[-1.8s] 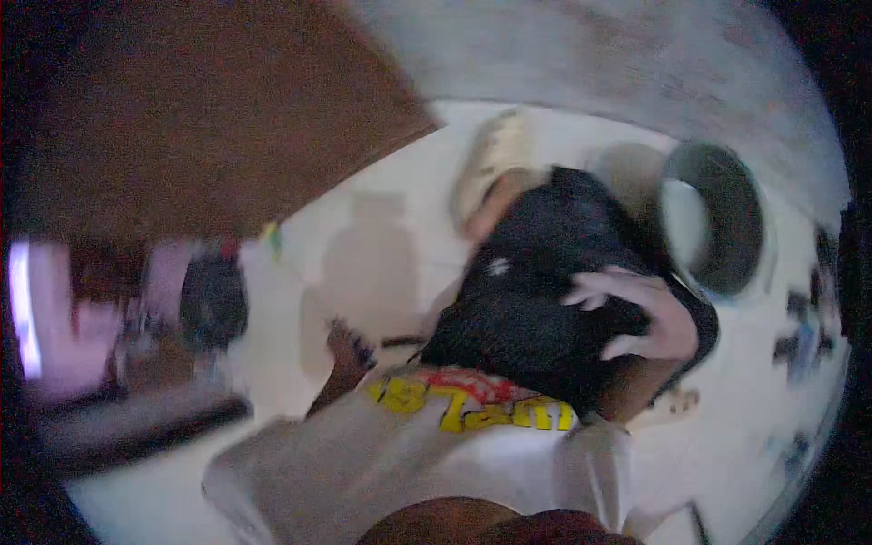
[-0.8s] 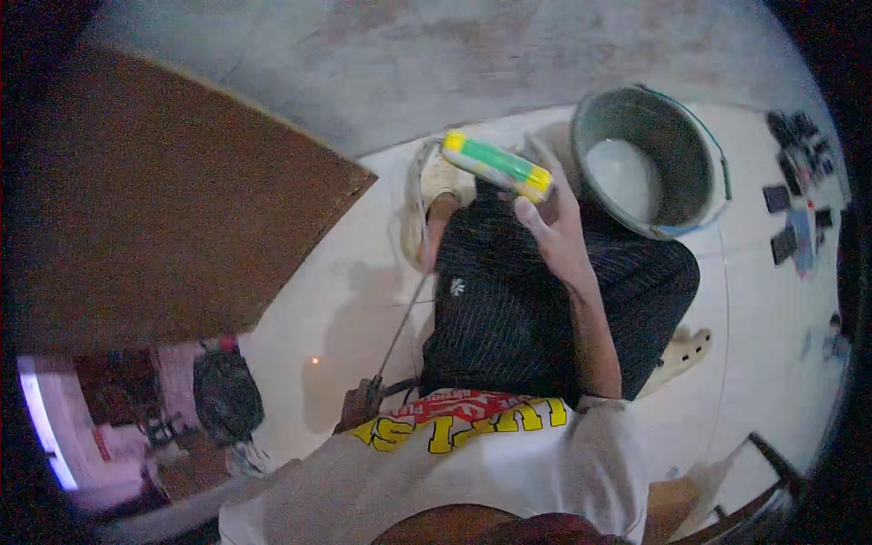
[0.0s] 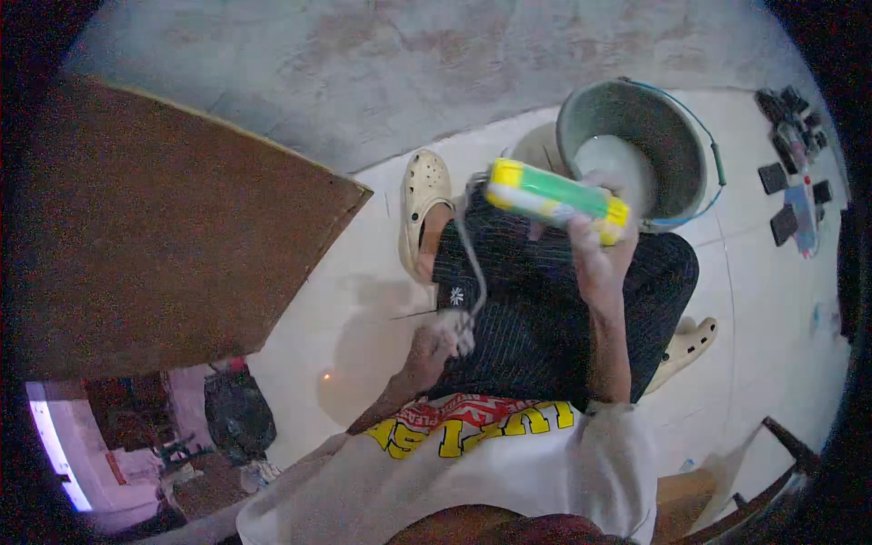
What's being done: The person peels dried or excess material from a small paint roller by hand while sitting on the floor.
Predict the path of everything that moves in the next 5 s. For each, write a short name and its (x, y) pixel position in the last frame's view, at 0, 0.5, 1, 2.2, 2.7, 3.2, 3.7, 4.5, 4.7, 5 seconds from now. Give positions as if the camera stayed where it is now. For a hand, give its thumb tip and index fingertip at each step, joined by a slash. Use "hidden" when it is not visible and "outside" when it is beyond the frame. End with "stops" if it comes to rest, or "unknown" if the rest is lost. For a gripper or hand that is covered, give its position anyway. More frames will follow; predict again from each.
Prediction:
small paint roller with green and yellow wrapper: (556, 200) (502, 225) (492, 199) (486, 208) (493, 209) (497, 211) (496, 211) (494, 210) (492, 211) (489, 219)
left hand: (450, 326)/(466, 326) (479, 190)/(495, 184) (460, 175)/(465, 172) (460, 188)/(479, 195) (467, 189)/(480, 189) (469, 187)/(482, 190) (468, 188)/(482, 192) (467, 191)/(479, 190) (467, 190)/(478, 190) (467, 194)/(484, 196)
right hand: (568, 209)/(578, 179) (481, 249)/(512, 202) (513, 213)/(521, 191) (512, 201)/(511, 201) (522, 210)/(519, 195) (523, 205)/(521, 198) (527, 198)/(527, 196) (527, 207)/(527, 199) (522, 208)/(521, 198) (516, 212)/(518, 209)

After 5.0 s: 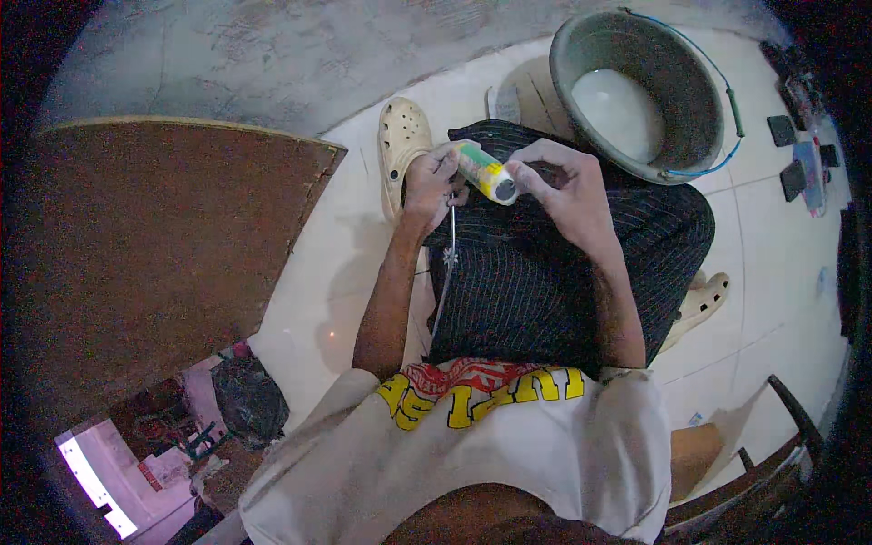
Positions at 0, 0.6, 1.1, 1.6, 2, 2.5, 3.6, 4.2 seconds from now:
small paint roller with green and yellow wrapper: (482, 172) (479, 171) (476, 176) (496, 187) (478, 190) (496, 196) (481, 199) (485, 200)
left hand: (455, 145)/(474, 144) (448, 144)/(467, 144) (446, 146)/(465, 146) (466, 163)/(466, 160) (433, 175)/(442, 172) (457, 187)/(464, 173) (523, 217)/(513, 187) (518, 210)/(512, 195)
right hand: (513, 165)/(515, 161) (514, 170)/(510, 167) (513, 176)/(506, 165) (546, 198)/(540, 185) (522, 188)/(530, 181) (544, 201)/(543, 184) (533, 213)/(517, 196) (526, 197)/(527, 190)

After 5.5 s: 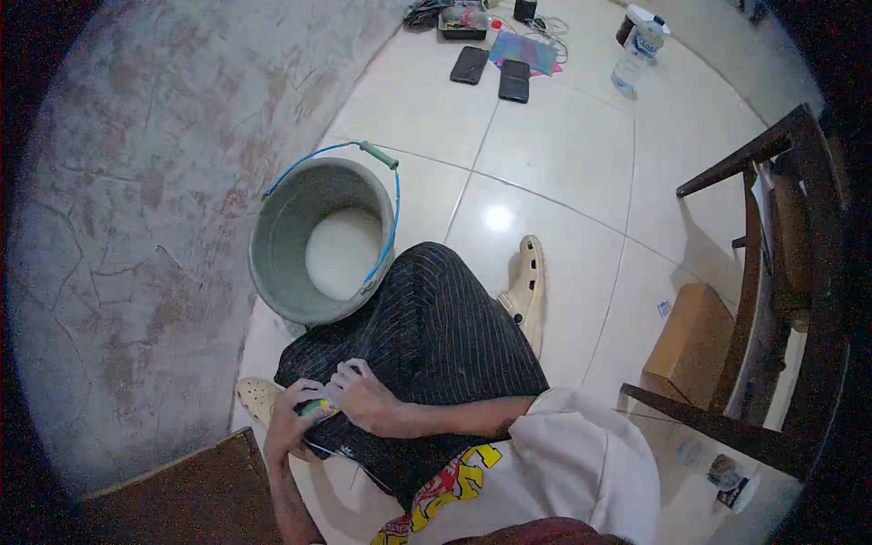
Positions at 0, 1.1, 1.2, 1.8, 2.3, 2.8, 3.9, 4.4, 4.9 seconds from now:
small paint roller with green and yellow wrapper: (319, 407) (320, 411) (319, 411) (318, 406) (309, 395) (312, 393) (312, 393) (332, 418) (346, 414)
left hand: (328, 408)/(323, 392) (321, 395)/(317, 384) (321, 396)/(317, 384) (317, 393)/(313, 383) (280, 389)/(274, 378) (312, 415)/(286, 403) (319, 401)/(294, 386) (366, 423)/(342, 421) (382, 407)/(367, 410)
right hand: (341, 399)/(332, 386) (326, 406)/(319, 392) (326, 406)/(319, 392) (331, 401)/(326, 387) (331, 379)/(329, 372) (334, 372)/(331, 365) (331, 368)/(322, 366) (354, 404)/(350, 397) (376, 398)/(369, 394)

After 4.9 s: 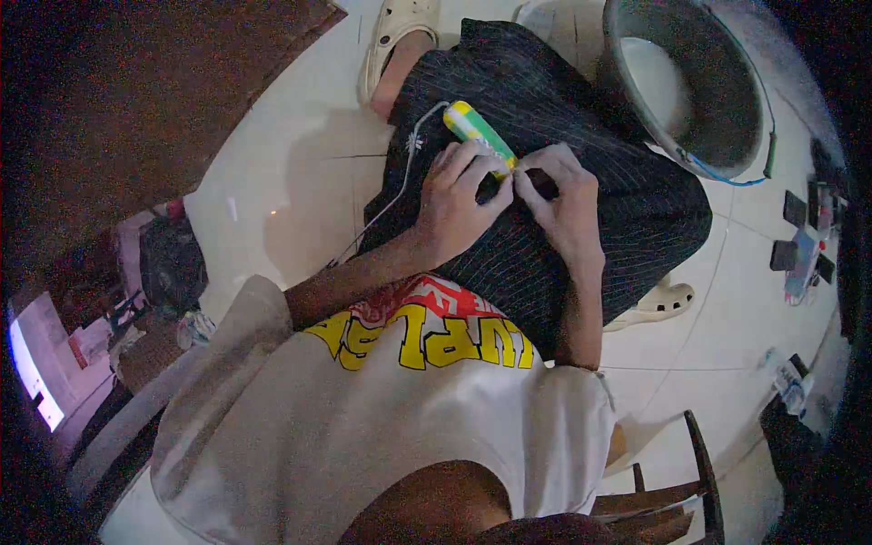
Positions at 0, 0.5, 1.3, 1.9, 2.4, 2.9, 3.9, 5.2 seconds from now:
left hand: (506, 181)/(498, 164) (503, 181)/(499, 165) (499, 182)/(501, 170) (492, 190)/(498, 174) (482, 194)/(501, 181) (485, 183)/(496, 174) (476, 194)/(501, 187) (476, 189)/(489, 182)
right hand: (524, 174)/(528, 164) (523, 175)/(527, 168) (525, 183)/(518, 164) (515, 177)/(515, 156) (516, 171)/(515, 162) (519, 157)/(521, 155) (541, 159)/(539, 151) (507, 164)/(507, 163)

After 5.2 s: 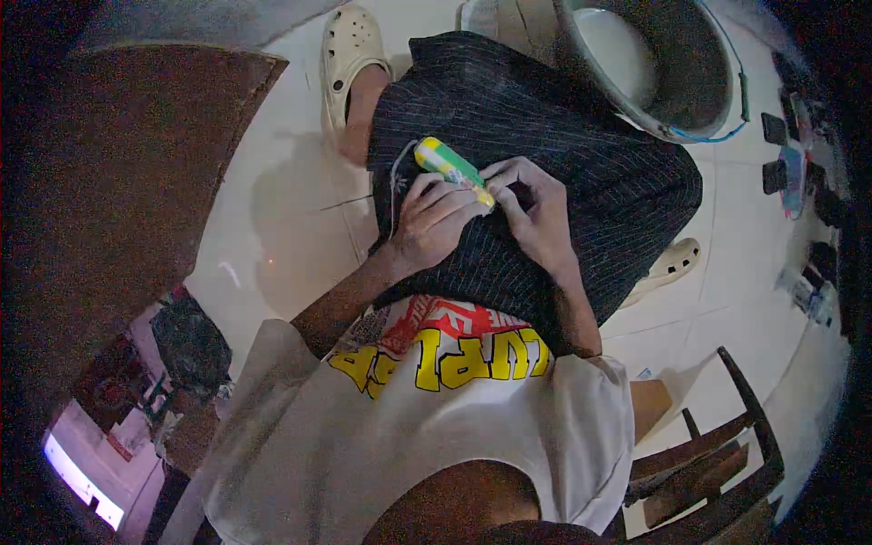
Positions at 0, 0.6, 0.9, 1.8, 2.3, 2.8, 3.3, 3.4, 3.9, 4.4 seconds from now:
small paint roller with green and yellow wrapper: (454, 172) (457, 167) (458, 166) (462, 167) (456, 179) (440, 208) (441, 212) (438, 211) (434, 220) (430, 221)
left hand: (471, 212)/(482, 203) (475, 204)/(483, 189) (473, 200)/(487, 195) (467, 191)/(467, 140) (446, 188)/(462, 154) (429, 210)/(436, 187) (434, 203)/(439, 184) (433, 201)/(436, 184) (438, 198)/(433, 190) (443, 196)/(431, 192)
right hand: (496, 183)/(496, 181) (503, 171)/(499, 171) (500, 171)/(501, 169) (507, 156)/(501, 158) (489, 187)/(488, 162) (469, 202)/(468, 195) (477, 183)/(476, 171) (469, 198)/(466, 181) (460, 212)/(459, 206) (458, 226)/(461, 216)

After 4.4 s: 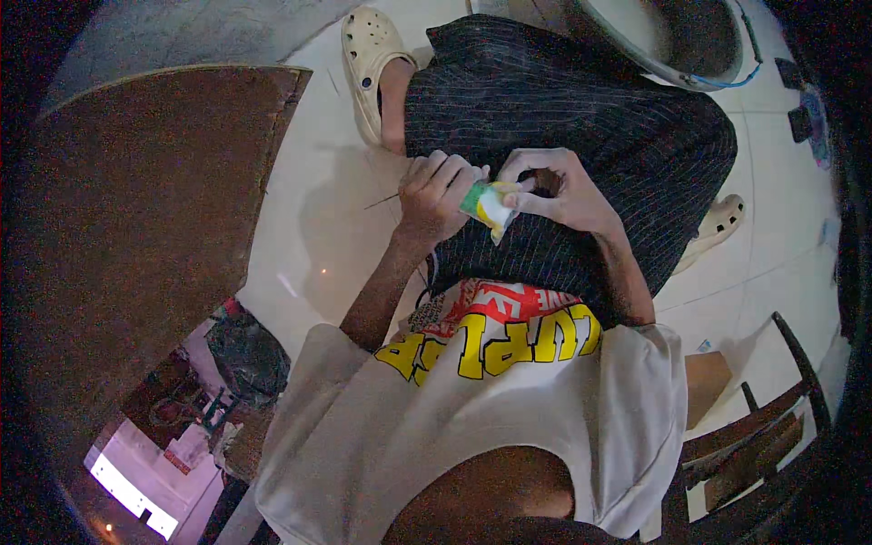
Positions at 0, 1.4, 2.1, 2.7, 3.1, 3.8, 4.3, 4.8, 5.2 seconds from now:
small paint roller with green and yellow wrapper: (477, 199) (430, 157) (350, 175) (351, 194) (359, 208) (337, 187) (435, 153) (475, 133) (464, 129)
left hand: (486, 174)/(474, 171) (462, 133)/(434, 130) (430, 115)/(409, 140) (448, 125)/(447, 128) (461, 147)/(458, 148) (457, 147)/(452, 148) (457, 105)/(450, 103) (474, 118)/(484, 104) (461, 142)/(477, 111)
right hand: (505, 199)/(506, 190) (468, 180)/(467, 157) (391, 307)/(344, 284) (349, 245)/(304, 161) (349, 258)/(308, 210) (340, 252)/(296, 178) (432, 231)/(380, 159) (496, 153)/(482, 125) (499, 150)/(494, 135)

